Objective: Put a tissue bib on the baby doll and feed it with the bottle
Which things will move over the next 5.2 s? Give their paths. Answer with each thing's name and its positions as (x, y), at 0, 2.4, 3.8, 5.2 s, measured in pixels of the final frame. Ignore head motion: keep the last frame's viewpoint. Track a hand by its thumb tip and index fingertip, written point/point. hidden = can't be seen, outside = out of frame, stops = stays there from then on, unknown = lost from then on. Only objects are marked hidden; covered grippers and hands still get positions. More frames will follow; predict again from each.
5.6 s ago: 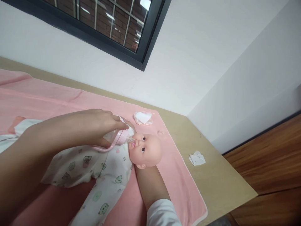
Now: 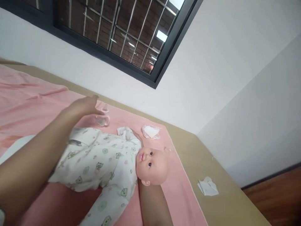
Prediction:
baby doll in patterned onesie: (94, 158) (106, 169) (103, 165) (103, 165)
white tissue: (151, 131) (151, 131) (151, 131) (142, 151)
left hand: (106, 111)/(97, 97) (166, 157)/(157, 163) (146, 141)/(145, 134) (142, 156)/(148, 141)
right hand: (133, 141)/(138, 146) (164, 137)/(161, 135) (160, 138)/(157, 136) (153, 148)/(155, 138)

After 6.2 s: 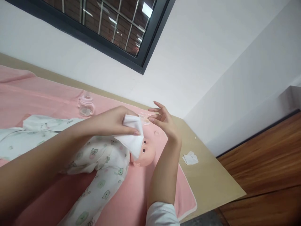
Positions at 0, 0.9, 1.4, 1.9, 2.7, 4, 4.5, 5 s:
white tissue: (133, 135) (131, 145) (131, 144) (132, 140) (133, 139) (133, 145) (134, 141) (134, 140)
left hand: (139, 132)/(130, 130) (134, 145)/(130, 143) (131, 142)/(127, 141) (129, 137)/(127, 137) (131, 135)/(130, 138) (129, 139)/(130, 142) (130, 137)/(132, 139) (129, 137)/(131, 138)
right hand: (149, 119)/(153, 102) (143, 129)/(144, 125) (144, 129)/(145, 125) stops

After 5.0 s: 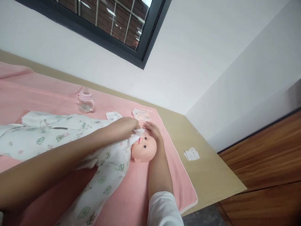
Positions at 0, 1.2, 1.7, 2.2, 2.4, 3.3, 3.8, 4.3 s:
white tissue: (135, 136) (131, 143) (132, 143) (131, 139) (131, 138) (133, 136) (134, 141) (134, 139)
left hand: (130, 133)/(132, 135) (127, 137)/(124, 135) (129, 139)/(126, 137) (129, 134)/(127, 135) (128, 132)/(127, 133) (128, 132)/(131, 133) (129, 139)/(133, 142) (129, 136)/(133, 139)

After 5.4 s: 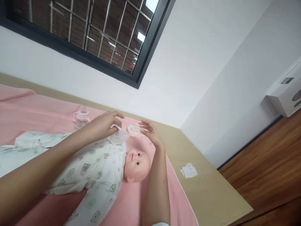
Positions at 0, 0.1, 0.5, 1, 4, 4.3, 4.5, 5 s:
baby bottle with pink handles: (82, 117) (82, 117) (82, 117) (82, 117) (85, 120) (92, 109) (106, 121) (111, 143)
white tissue: (119, 135) (120, 135) (119, 133) (141, 132) (136, 129) (136, 129) (136, 129) hidden
clear bottle cap: hidden hidden hidden (152, 145) (153, 140) (155, 135) (154, 126) (137, 122)
left hand: (114, 127)/(117, 132) (114, 127)/(117, 131) (113, 126)/(119, 130) (83, 97)/(83, 93) (89, 120)/(86, 115) (97, 111)/(96, 102) (110, 121)/(113, 103) (117, 142)/(122, 110)
right hand: (140, 130)/(141, 121) (136, 131)/(136, 119) (120, 129)/(127, 110) (151, 128)/(148, 127) (151, 142)/(154, 137) (150, 135)/(156, 132) (150, 126)/(154, 122) (134, 124)/(142, 110)

